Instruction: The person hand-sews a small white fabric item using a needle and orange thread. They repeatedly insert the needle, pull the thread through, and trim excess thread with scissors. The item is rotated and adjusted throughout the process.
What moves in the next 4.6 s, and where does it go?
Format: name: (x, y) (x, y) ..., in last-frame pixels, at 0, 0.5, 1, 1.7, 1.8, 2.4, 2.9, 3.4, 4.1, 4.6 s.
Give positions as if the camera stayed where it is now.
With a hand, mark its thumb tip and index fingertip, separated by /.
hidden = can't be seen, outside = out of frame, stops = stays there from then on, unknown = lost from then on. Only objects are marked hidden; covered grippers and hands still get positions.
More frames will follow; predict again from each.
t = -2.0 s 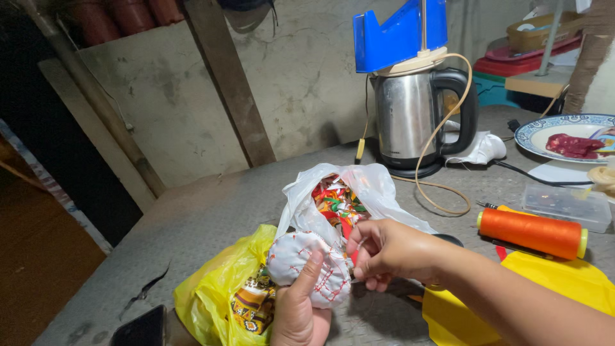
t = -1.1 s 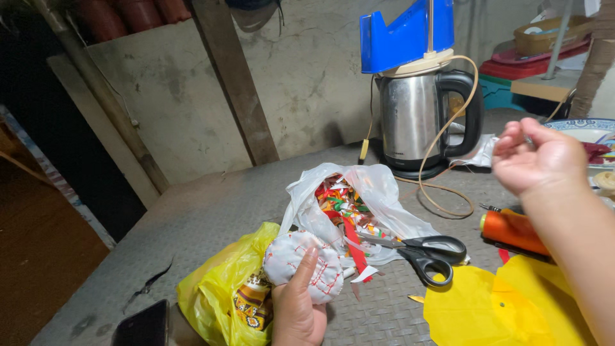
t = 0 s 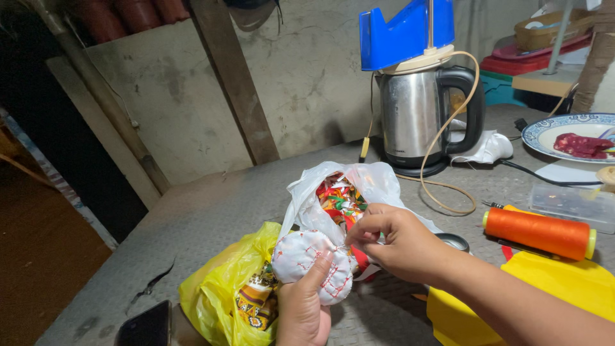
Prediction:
white stitched round fabric pad: (312, 265) (311, 265) (311, 265) (311, 265) (313, 267) (321, 268) (322, 269) (320, 268) (318, 267) (325, 270)
sewing needle with orange thread: (342, 246) (340, 249) (340, 251) (338, 250) (339, 252) (354, 214) (480, 129) (353, 228) (462, 124) (349, 236)
left hand: (327, 257)/(316, 239) (327, 257)/(314, 240) (328, 258)/(316, 240) (326, 257)/(315, 241) (329, 259)/(318, 241) (342, 260)/(330, 243) (342, 264)/(331, 243) (338, 262)/(328, 241) (336, 260)/(325, 242) (344, 263)/(334, 241)
right hand: (360, 248)/(347, 243) (358, 249)/(349, 245) (354, 254)/(348, 250) (351, 255)/(343, 252) (349, 255)/(342, 252) (363, 211)/(359, 208) (505, 116)/(517, 107) (361, 230)/(358, 227) (495, 114)/(500, 105) (368, 241)/(358, 239)

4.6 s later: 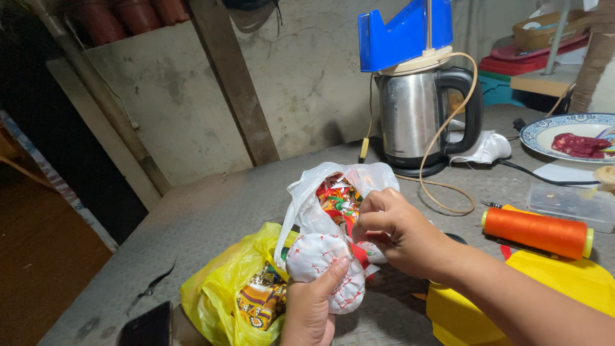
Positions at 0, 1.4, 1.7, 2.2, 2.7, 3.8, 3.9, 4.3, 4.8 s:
white stitched round fabric pad: (326, 270) (314, 267) (320, 267) (321, 268) (314, 266) (310, 264) (313, 265) (322, 268) (320, 268)
sewing needle with orange thread: (350, 235) (335, 263) (396, 184) (395, 228) hidden hidden hidden (360, 262) (368, 299)
left hand: (345, 263)/(335, 241) (329, 259)/(324, 244) (337, 260)/(326, 244) (340, 261)/(328, 243) (334, 255)/(324, 243) (329, 257)/(317, 242) (331, 258)/(320, 241) (341, 264)/(329, 240) (341, 264)/(328, 241)
right hand: (369, 241)/(358, 238) (351, 271)/(342, 265) (424, 182)/(426, 173) (421, 220)/(412, 215) (431, 222)/(428, 230) (367, 274)/(354, 266) (375, 262)/(354, 251) (361, 264)/(353, 264) (374, 236)/(375, 241)

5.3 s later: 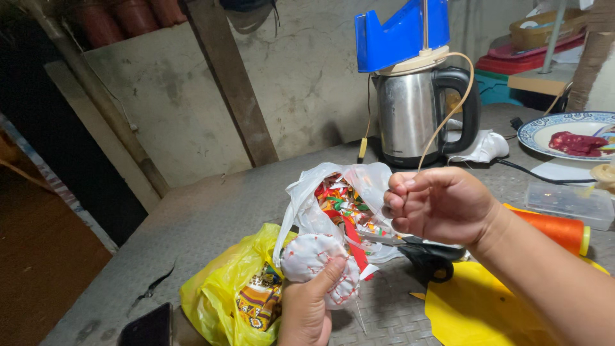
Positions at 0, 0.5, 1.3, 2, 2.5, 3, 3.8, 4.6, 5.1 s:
white stitched round fabric pad: (320, 268) (322, 269) (326, 269) (314, 267) (313, 268) (313, 267) (323, 268) (325, 270) (352, 279)
sewing needle with orange thread: (360, 317) (391, 170) (382, 220) (372, 278) (530, 131) (357, 271) (345, 245) (473, 163) (419, 223)
left hand: (341, 262)/(330, 243) (342, 264)/(331, 241) (346, 265)/(336, 243) (330, 258)/(319, 242) (329, 259)/(318, 243) (329, 258)/(319, 242) (341, 263)/(331, 243) (344, 262)/(330, 242) (354, 275)/(346, 276)
right hand: (411, 181)/(407, 190) (430, 172)/(382, 148) (384, 216)/(385, 206) (384, 282)/(380, 278) (585, 104)/(571, 113) (363, 273)/(365, 273) (355, 246)/(347, 242) (547, 111)/(543, 109) (439, 193)/(430, 197)

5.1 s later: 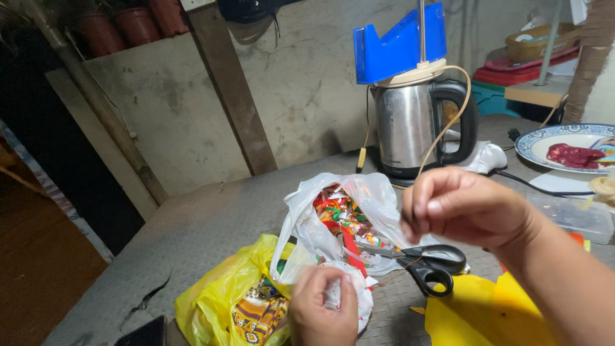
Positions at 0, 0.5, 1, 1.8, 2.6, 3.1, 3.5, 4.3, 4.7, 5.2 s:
white stitched round fabric pad: (350, 291) (349, 300) (349, 300) (339, 292) (338, 282) (338, 284) (340, 276) (332, 273) stops
black-handled scissors: (416, 259) (416, 259) (416, 259) (414, 258) (405, 263) (392, 263) (390, 261) (387, 258) (398, 249) (400, 256)
sewing needle with orange thread: (415, 235) (399, 251) (386, 263) (324, 270) (315, 264) (316, 265) (318, 264) (322, 269) (319, 266) (311, 265)
left hand: (351, 287)/(343, 287) (283, 265)/(325, 242) (323, 274)/(337, 273) (322, 271)/(335, 275) (312, 266)/(324, 267) (315, 267)/(327, 270) (317, 268)/(329, 271) (323, 273)/(333, 277) (318, 268)/(330, 275) (303, 264)/(315, 267)
right hand: (435, 206)/(427, 210) outside (485, 215)/(473, 226) (447, 274)/(443, 263) (441, 273)/(437, 285) (417, 268)/(420, 287) (413, 265)/(417, 283) (405, 261)/(413, 278) (417, 259)/(415, 254) (345, 286)/(340, 282)

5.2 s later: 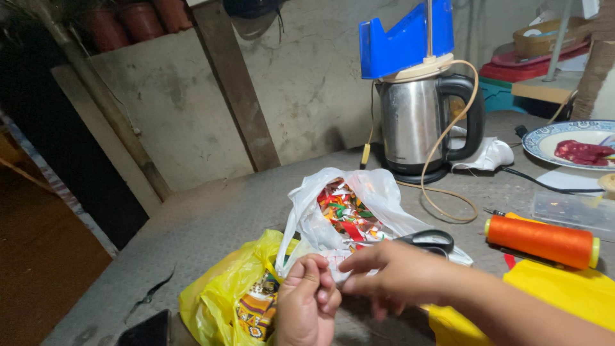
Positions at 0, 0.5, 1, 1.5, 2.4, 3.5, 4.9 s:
sewing needle with orange thread: (315, 261) (320, 269) (426, 208) (379, 202) (360, 244) (358, 250) (358, 261)
left hand: (308, 260)/(319, 264) (311, 266)/(324, 269) (329, 271)/(340, 278) (345, 271)/(351, 276) (346, 257)/(351, 259) (355, 258)/(350, 258) (350, 260)/(346, 261)
right hand: (351, 283)/(345, 279) (407, 271)/(402, 272) (431, 207)/(429, 207) (388, 204)/(384, 199) (371, 246)/(363, 239) (367, 254)/(361, 251) (374, 260)/(369, 258)

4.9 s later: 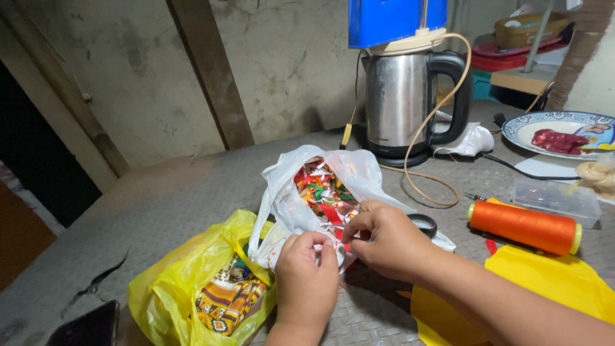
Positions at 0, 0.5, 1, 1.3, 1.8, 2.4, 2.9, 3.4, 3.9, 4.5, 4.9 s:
sewing needle with orange thread: (338, 244) (340, 248) (341, 239) (343, 243) (344, 247) (336, 233) (331, 234) (335, 236) (342, 233) (334, 234) (361, 190)
left hand: (329, 243)/(326, 244) (335, 248)/(332, 247) (337, 247)/(336, 247) (336, 244)/(334, 244) (338, 249)/(337, 250) (328, 239)/(333, 233) (318, 236)/(322, 235) (335, 248)/(334, 243) (346, 254)/(344, 248) (342, 247)/(338, 239) (343, 246)/(339, 246)
right hand: (354, 244)/(349, 241) (355, 248)/(350, 245) (351, 241)/(345, 238) (357, 250)/(352, 249) (357, 255)/(355, 255) (339, 238)/(338, 236) (338, 245)/(336, 235) (336, 243)/(339, 238) (342, 225)/(346, 230) (338, 236)/(341, 228) (370, 180)/(371, 180)

